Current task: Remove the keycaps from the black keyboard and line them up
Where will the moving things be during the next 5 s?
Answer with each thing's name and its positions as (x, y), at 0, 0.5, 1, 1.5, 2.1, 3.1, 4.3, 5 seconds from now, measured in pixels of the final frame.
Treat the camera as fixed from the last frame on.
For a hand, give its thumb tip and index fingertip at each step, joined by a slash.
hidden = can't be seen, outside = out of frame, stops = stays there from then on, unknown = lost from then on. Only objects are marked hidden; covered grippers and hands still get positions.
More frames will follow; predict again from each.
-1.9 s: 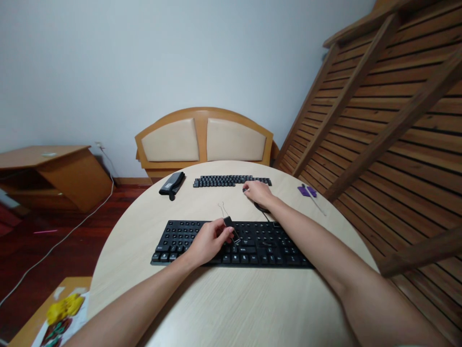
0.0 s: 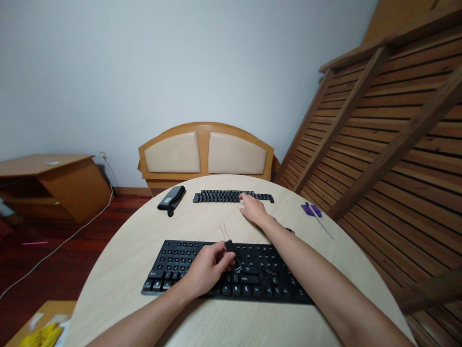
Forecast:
black wire keycap puller: (230, 246) (232, 247) (236, 249) (236, 254) (237, 256) (230, 253) (219, 252) (224, 255)
left hand: (235, 252)/(234, 261) (239, 254)/(234, 263) (238, 257)/(235, 266) (243, 268)/(240, 262) (244, 269)/(239, 259) (240, 266)/(234, 252) (235, 253)/(231, 257) (238, 256)/(235, 263)
right hand: (244, 208)/(240, 198) (248, 274)/(245, 258) (244, 298)/(239, 264) (243, 300)/(241, 271) (243, 297)/(240, 273) (244, 277)/(242, 273) stops

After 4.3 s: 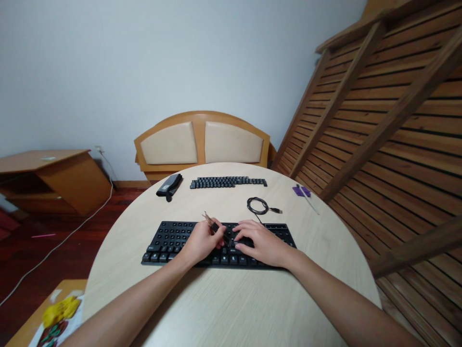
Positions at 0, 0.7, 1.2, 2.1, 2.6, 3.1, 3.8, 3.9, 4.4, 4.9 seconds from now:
black keycap: hidden hidden (233, 239) (240, 212) (241, 187) stops
right hand: (236, 247)/(235, 244) (237, 247)/(235, 244) (237, 248)/(234, 245) (243, 214)/(241, 212) (242, 189)/(242, 188) (240, 186)/(240, 185) (239, 186)/(238, 184) (239, 185)/(238, 184) (245, 194)/(245, 192) (250, 269)/(236, 225)

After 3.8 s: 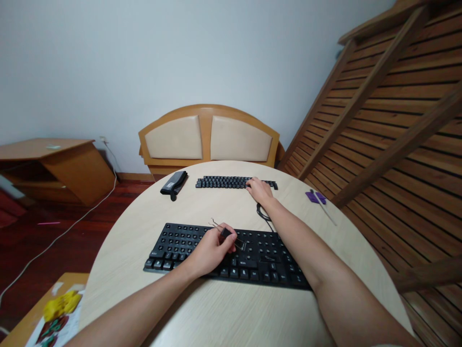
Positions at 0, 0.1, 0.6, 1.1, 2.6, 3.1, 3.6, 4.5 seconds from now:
black keyboard: (231, 255) (231, 255) (231, 255) (225, 255) (204, 258) (191, 261) stops
black wire keycap puller: (226, 233) (226, 233) (226, 234) (224, 232) (227, 244) (235, 243) (236, 239) (243, 248)
left hand: (238, 234)/(236, 237) (238, 234)/(236, 237) (241, 236)/(238, 238) (238, 232)/(234, 237) (241, 249)/(245, 246) (248, 252)/(248, 256) (244, 245)/(245, 248) (250, 257)/(249, 255)
right hand: (247, 188)/(247, 185) (247, 187)/(247, 185) (256, 199)/(255, 196) (262, 287)/(245, 233) (264, 274)/(252, 248) (253, 273)/(242, 249) (250, 267)/(245, 253) (252, 262)/(247, 261)

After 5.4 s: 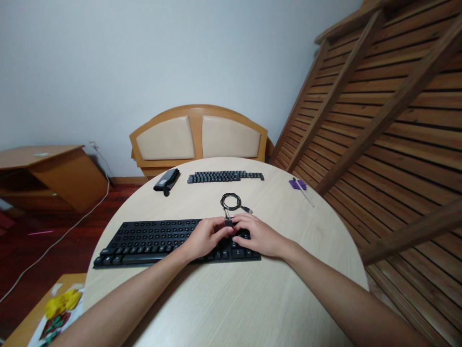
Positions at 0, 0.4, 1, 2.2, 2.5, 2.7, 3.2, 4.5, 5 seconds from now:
black wire keycap puller: (229, 224) (224, 219) (224, 219) (220, 216) (221, 217) (221, 216) (222, 217) stops
black keycap: hidden (230, 233) (233, 234) (257, 187) (254, 180) stops
left hand: (233, 229)/(236, 232) (230, 223)/(229, 231) (231, 223)/(232, 229) (228, 219)/(227, 224) (228, 219)/(228, 225) (228, 219)/(228, 225) (228, 220)/(228, 225) (231, 222)/(230, 226) (230, 224)/(228, 231)
right hand: (235, 239)/(232, 236) (234, 238)/(232, 236) (233, 240)/(233, 229) (259, 189)/(256, 187) (256, 182)/(253, 181) (255, 180)/(253, 179) (255, 179)/(252, 177) (244, 266)/(229, 220) (239, 267)/(226, 224)

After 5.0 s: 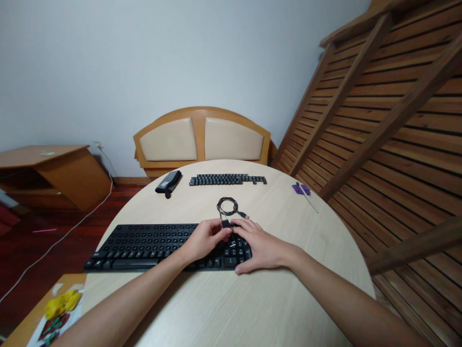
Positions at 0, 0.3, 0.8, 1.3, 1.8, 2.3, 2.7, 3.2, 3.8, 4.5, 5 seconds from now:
black keycap: hidden hidden hidden (230, 237) (230, 237) (239, 226) (262, 204) (261, 188) (258, 182) stops
left hand: (232, 229)/(229, 236) (235, 238)/(231, 244) (234, 235)/(231, 243) (233, 228)/(230, 234) (231, 224)/(228, 232) (229, 223)/(228, 227) (229, 224)/(227, 230) stops
right hand: (240, 275)/(227, 229) (238, 272)/(230, 233) (233, 248)/(231, 243) (233, 249)/(234, 241) (232, 245)/(230, 235) (238, 231)/(236, 226) (263, 207)/(262, 205) (263, 190)/(262, 189) (261, 183)/(259, 182) stops

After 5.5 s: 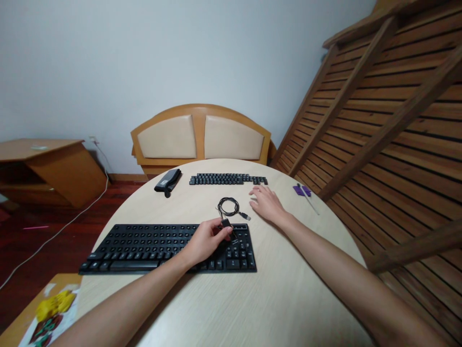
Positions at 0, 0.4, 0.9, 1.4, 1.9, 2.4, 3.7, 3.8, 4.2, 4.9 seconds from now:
black wire keycap puller: (225, 223) (230, 226) (238, 237) (232, 228) (231, 226) (228, 224) (229, 225) stops
black keycap: hidden hidden hidden (240, 241) (240, 240) (238, 241) (262, 210) (261, 210) (263, 201) (263, 185)
left hand: (233, 228)/(232, 233) (237, 232)/(237, 236) (246, 242)/(240, 249) (241, 234)/(238, 240) (240, 232)/(238, 237) (237, 229)/(235, 235) (236, 230)/(234, 237) stops
right hand: (252, 201)/(250, 195) (252, 278)/(236, 229) (248, 276)/(234, 236) (243, 252)/(241, 246) (243, 249)/(242, 243) (239, 249)/(237, 243) (265, 213)/(261, 210) (265, 213)/(261, 210) (266, 204)/(263, 202) (267, 186)/(264, 185)

